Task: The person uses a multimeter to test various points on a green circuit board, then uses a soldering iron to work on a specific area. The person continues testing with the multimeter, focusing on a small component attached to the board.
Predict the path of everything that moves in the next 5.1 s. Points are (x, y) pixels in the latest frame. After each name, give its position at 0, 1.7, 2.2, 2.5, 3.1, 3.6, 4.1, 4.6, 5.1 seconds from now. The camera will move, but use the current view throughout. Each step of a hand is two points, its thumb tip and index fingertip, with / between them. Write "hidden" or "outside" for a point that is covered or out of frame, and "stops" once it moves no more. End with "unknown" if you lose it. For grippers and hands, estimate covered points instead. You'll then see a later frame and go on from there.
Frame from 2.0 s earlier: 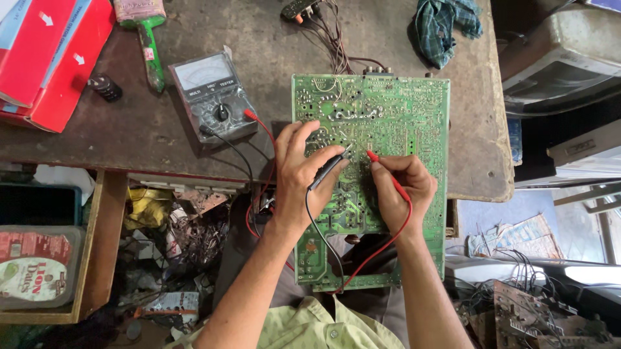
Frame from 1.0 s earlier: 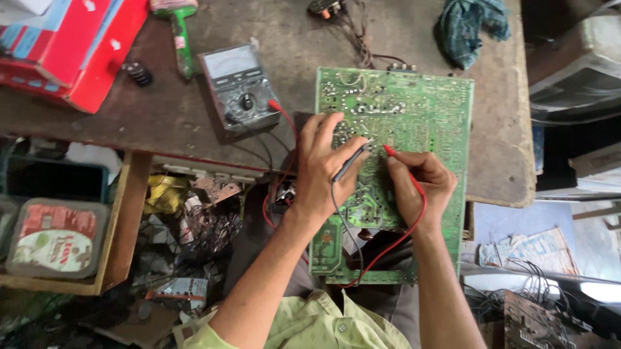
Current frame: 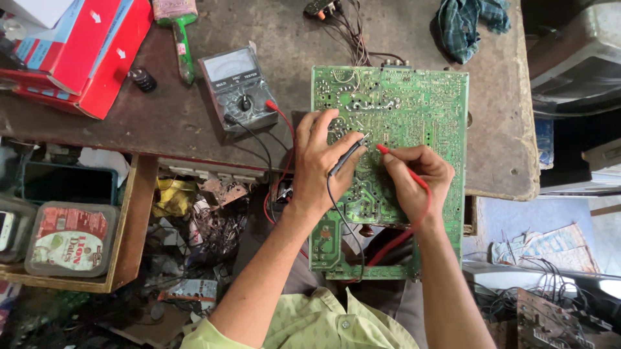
red test probe: (400, 165) (413, 286) (455, 309) (428, 297) (423, 306) (419, 298) (417, 296) (444, 286) (441, 254)
black test probe: (346, 156) (385, 260) (428, 280) (406, 269) (401, 280) (397, 273) (394, 269) (417, 258) (420, 245)
small brown circuit board with white socket: hidden hidden (401, 172) (398, 174) (310, 6) (388, 160) (400, 155) (394, 168) (393, 170)
right hand: (392, 155)/(394, 154) (386, 285)/(400, 279) (425, 299)/(440, 296) (398, 293)/(416, 286) (392, 304)/(411, 296) (390, 299)/(407, 290) (387, 295)/(404, 286) (414, 282)/(429, 275) (424, 249)/(426, 233)

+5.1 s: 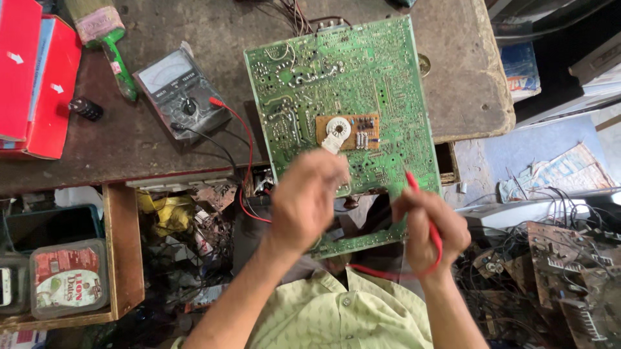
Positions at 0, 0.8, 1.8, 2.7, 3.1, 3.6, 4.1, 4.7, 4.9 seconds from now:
analog multimeter: (181, 96) (181, 96) (192, 98) (311, 116) (312, 117) (299, 113) stops
red test probe: (422, 206) (424, 189) (425, 172) (470, 132) (426, 150) (470, 211) (483, 207) (418, 186) (421, 187)
black test probe: (399, 202) (394, 176) hidden hidden hidden (441, 230) (390, 215) (381, 165) (379, 156)
small brown circuit board with white socket: (348, 132) (348, 132) (348, 132) (415, 123) (381, 148) stops
left hand: (336, 170)/(339, 162) (376, 178)/(382, 160) (205, 138)/(167, 46) (302, 180)/(321, 51) (315, 182)/(320, 59) (416, 244)/(419, 214) (395, 200)/(398, 184) (390, 158)/(386, 147) (388, 154)/(380, 139)
right hand: (404, 205)/(404, 188) (403, 190)/(409, 171) (388, 179)/(409, 172) (428, 148)/(452, 129) (399, 169)/(411, 144) (483, 243)/(460, 208) (471, 199)/(468, 190) (407, 179)/(416, 171) (409, 176)/(417, 173)

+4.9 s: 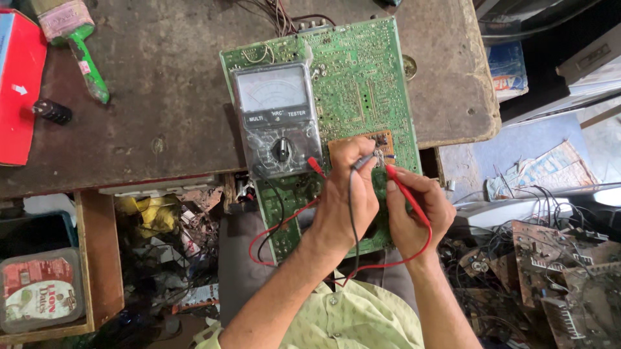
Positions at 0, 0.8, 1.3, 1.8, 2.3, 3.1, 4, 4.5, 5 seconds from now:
red test probe: (406, 192) (415, 172) (403, 195) (416, 185) (430, 173) (421, 173) (421, 171) (422, 172) (428, 168)
black test probe: (363, 162) (357, 166) (353, 184) (339, 207) (359, 185) (356, 183) (359, 183) (363, 184) (369, 181)
left hand: (372, 159)/(363, 145) (368, 164)/(358, 156) (369, 177)/(364, 175) (356, 198)/(342, 195) (361, 182)/(358, 177) (364, 174)/(357, 173) (363, 175)/(360, 173) (365, 177)/(363, 175) (370, 175)/(367, 169)
right hand: (394, 180)/(401, 177) (401, 163)/(402, 155) (370, 194)/(389, 177) (389, 187)/(405, 178) (424, 170)/(428, 153) (408, 165)/(411, 157) (409, 164)/(409, 156) (413, 166)/(413, 158) (416, 161)/(415, 153)

